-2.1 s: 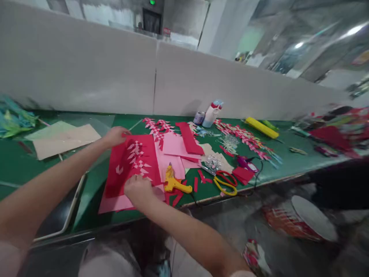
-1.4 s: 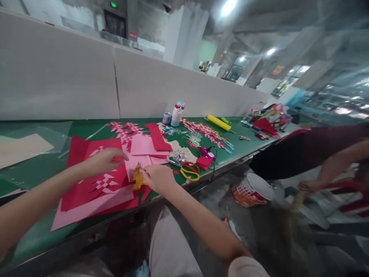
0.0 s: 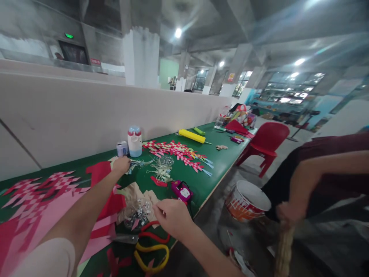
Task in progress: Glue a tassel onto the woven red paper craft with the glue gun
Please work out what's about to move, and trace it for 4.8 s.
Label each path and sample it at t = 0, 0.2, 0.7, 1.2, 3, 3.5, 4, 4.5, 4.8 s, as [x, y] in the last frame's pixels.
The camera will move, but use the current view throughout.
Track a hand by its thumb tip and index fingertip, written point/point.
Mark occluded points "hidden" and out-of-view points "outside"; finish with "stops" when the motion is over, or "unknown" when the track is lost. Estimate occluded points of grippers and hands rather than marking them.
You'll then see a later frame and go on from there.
light blue tassel: hidden [128, 164] [68, 253] hidden hidden hidden hidden outside [112, 198]
light blue tassel: hidden hidden [78, 246] [49, 267] [58, 225] stops
small pink paper sheet: [92, 212] [92, 212] [92, 212] [92, 212] [100, 208] [118, 213] [116, 199] [94, 216] [88, 201]
wide red paper strip: [104, 185] [104, 185] [104, 185] [104, 185] [104, 185] [107, 175] [106, 171] [116, 179] [116, 179]
left hand: [135, 163]/[134, 159] [132, 155]/[130, 153] outside outside unknown
right hand: [156, 207]/[159, 216] [153, 198]/[155, 210] [61, 247]/[69, 243] outside [88, 200]/[95, 193] [92, 200]/[95, 195] [105, 193]/[108, 189] [81, 207]/[92, 196] [141, 180]/[142, 181]

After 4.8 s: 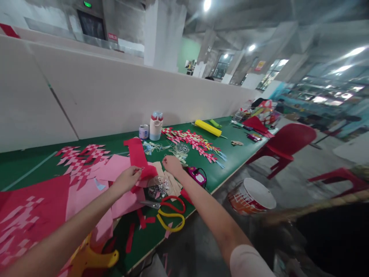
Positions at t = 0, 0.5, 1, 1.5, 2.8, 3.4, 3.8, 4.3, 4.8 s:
pale green tassel: hidden hidden [95, 206] outside outside hidden hidden hidden hidden
light blue tassel: [138, 172] [143, 177] [141, 181] [139, 186] stops
left hand: [141, 171]/[141, 174] [142, 180]/[144, 175] [104, 205]/[100, 194] outside outside outside outside outside unknown
right hand: [162, 162]/[162, 163] [164, 152]/[165, 153] [95, 203]/[98, 200] outside outside outside outside outside unknown

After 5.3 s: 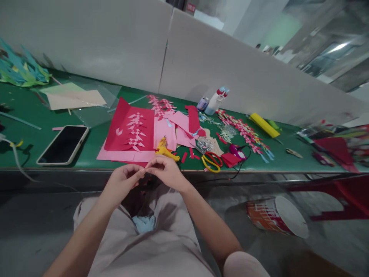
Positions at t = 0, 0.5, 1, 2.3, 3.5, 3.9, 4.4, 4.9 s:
yellow glue gun: [163, 148] [164, 150] [164, 146] [163, 150] [146, 140] [143, 140] stops
left hand: [147, 170]/[143, 174] [148, 166]/[145, 171] [146, 166]/[144, 172] [140, 167]/[137, 169] [128, 157]/[130, 159] stops
right hand: [144, 170]/[146, 170] [168, 156]/[170, 153] [147, 166]/[147, 167] [166, 158]/[172, 152] [152, 142]/[150, 152] [149, 143]/[150, 154] stops

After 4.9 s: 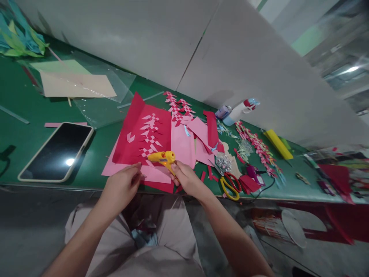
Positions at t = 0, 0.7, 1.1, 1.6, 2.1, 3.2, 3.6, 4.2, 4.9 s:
left hand: [141, 175]/[142, 175] [141, 175]/[142, 171] [140, 175]/[142, 170] [141, 174]/[142, 169] [141, 174]/[142, 169] [140, 168]/[139, 166] [140, 168]/[140, 166] [143, 159]/[141, 159] [147, 160]/[144, 161]

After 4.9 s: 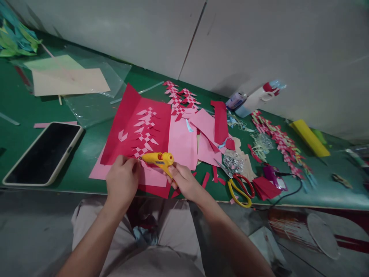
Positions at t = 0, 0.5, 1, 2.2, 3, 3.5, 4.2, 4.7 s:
left hand: [138, 161]/[137, 162] [138, 161]/[136, 161] [139, 161]/[137, 161] [132, 172]/[138, 161] [134, 175]/[137, 161] stops

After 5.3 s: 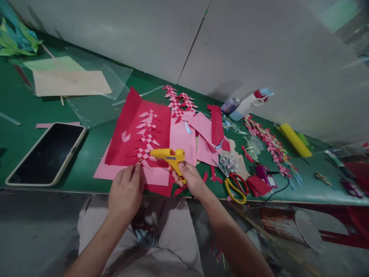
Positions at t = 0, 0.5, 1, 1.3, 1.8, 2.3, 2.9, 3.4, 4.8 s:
yellow glue gun: [170, 156] [172, 160] [175, 160] [175, 161] [173, 162] [166, 165] [162, 177] [160, 196] [174, 166]
pale green tassel: hidden hidden hidden hidden [133, 163] [130, 172] stops
left hand: [139, 177]/[139, 163] [135, 173]/[134, 165] [138, 163]/[129, 148] [137, 165]/[134, 165] [136, 169]/[112, 142] [139, 179]/[134, 176] [150, 202]/[133, 214] [147, 216]/[117, 250] [133, 191]/[120, 203]
right hand: [179, 161]/[170, 170] [182, 165]/[170, 174] [185, 166]/[173, 174] [185, 167]/[173, 174] [183, 168]/[171, 176] [174, 175]/[168, 178] [171, 200]/[166, 173] [171, 216]/[171, 181] [183, 174]/[179, 182]

